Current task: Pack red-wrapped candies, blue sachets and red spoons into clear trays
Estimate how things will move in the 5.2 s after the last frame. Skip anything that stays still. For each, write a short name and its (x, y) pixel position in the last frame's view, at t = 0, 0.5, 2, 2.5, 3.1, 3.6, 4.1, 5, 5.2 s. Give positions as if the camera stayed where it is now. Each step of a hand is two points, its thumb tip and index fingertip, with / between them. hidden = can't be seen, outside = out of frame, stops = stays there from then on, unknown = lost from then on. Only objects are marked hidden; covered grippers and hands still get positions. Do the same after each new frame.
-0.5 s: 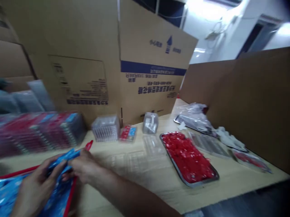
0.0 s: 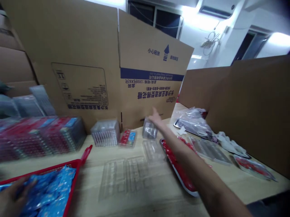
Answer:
blue sachet: hidden (53, 170) (117, 170) stops

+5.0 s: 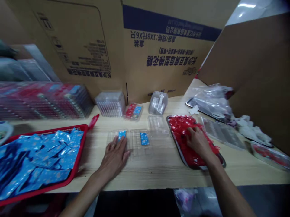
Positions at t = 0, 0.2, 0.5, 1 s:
left hand: (127, 151)/(126, 140) (128, 152)/(126, 141) (130, 150)/(129, 140) (137, 162)/(141, 147)
right hand: (188, 134)/(186, 131) (190, 133)/(188, 133) (192, 131)/(191, 128) (179, 130)/(178, 124)

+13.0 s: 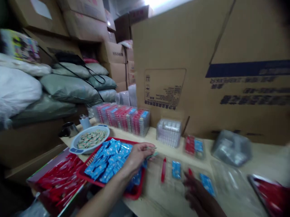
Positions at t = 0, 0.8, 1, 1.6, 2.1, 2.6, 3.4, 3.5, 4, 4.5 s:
small green-and-white packet: (153, 155) (193, 169) (197, 166) (196, 169) (198, 168) (211, 176) (217, 188) (217, 190) (221, 198) (222, 187)
small green-and-white packet: hidden hidden hidden hidden hidden (190, 168) hidden hidden hidden (215, 181)
left hand: (151, 146)/(150, 144) (200, 168)/(192, 164) (198, 165)/(190, 162) (202, 169)/(195, 166) (203, 168)/(198, 167) (189, 164)/(189, 162) (208, 190)/(208, 185) (210, 190)/(212, 187) (216, 192)/(220, 191) (233, 195)/(223, 183)

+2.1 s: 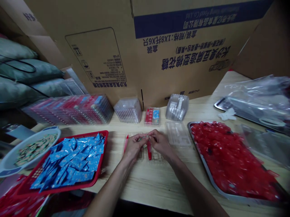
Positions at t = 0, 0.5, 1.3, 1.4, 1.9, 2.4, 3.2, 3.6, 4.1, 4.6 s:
small green-and-white packet: (149, 137) (157, 139) (163, 146) (164, 147) (167, 151) (164, 144) (161, 152) hidden hidden hidden
small green-and-white packet: hidden (139, 140) hidden hidden hidden (157, 142) (132, 147) (136, 146) (135, 147) (138, 153)
left hand: (149, 137)/(148, 136) (141, 137)/(141, 136) (155, 151)/(156, 147) (157, 150)/(159, 147) (162, 149)/(164, 147) (169, 147)/(165, 141) (133, 148)/(132, 143) (134, 148)/(135, 143) (135, 149)/(134, 144) (137, 153)/(141, 154)
right hand: (149, 137)/(148, 136) (158, 140)/(158, 141) (168, 155)/(164, 150) (167, 154)/(164, 150) (172, 153)/(167, 151) (165, 147)/(165, 147) (165, 153)/(162, 154) (153, 159)/(141, 150) (147, 161)/(136, 147) (150, 164)/(142, 153)

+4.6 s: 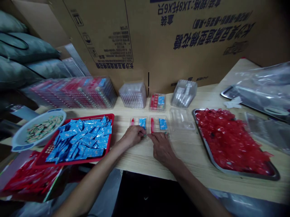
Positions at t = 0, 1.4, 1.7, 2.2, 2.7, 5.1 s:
left hand: (143, 135)/(146, 136) (139, 131)/(140, 127) (143, 135)/(146, 135) (135, 128)/(135, 125) (48, 115)/(48, 117) (100, 124)/(100, 121)
right hand: (156, 144)/(148, 135) (158, 145)/(149, 137) (157, 146)/(149, 138) (157, 144)/(151, 138) (168, 135)/(166, 127) (173, 145)/(169, 136)

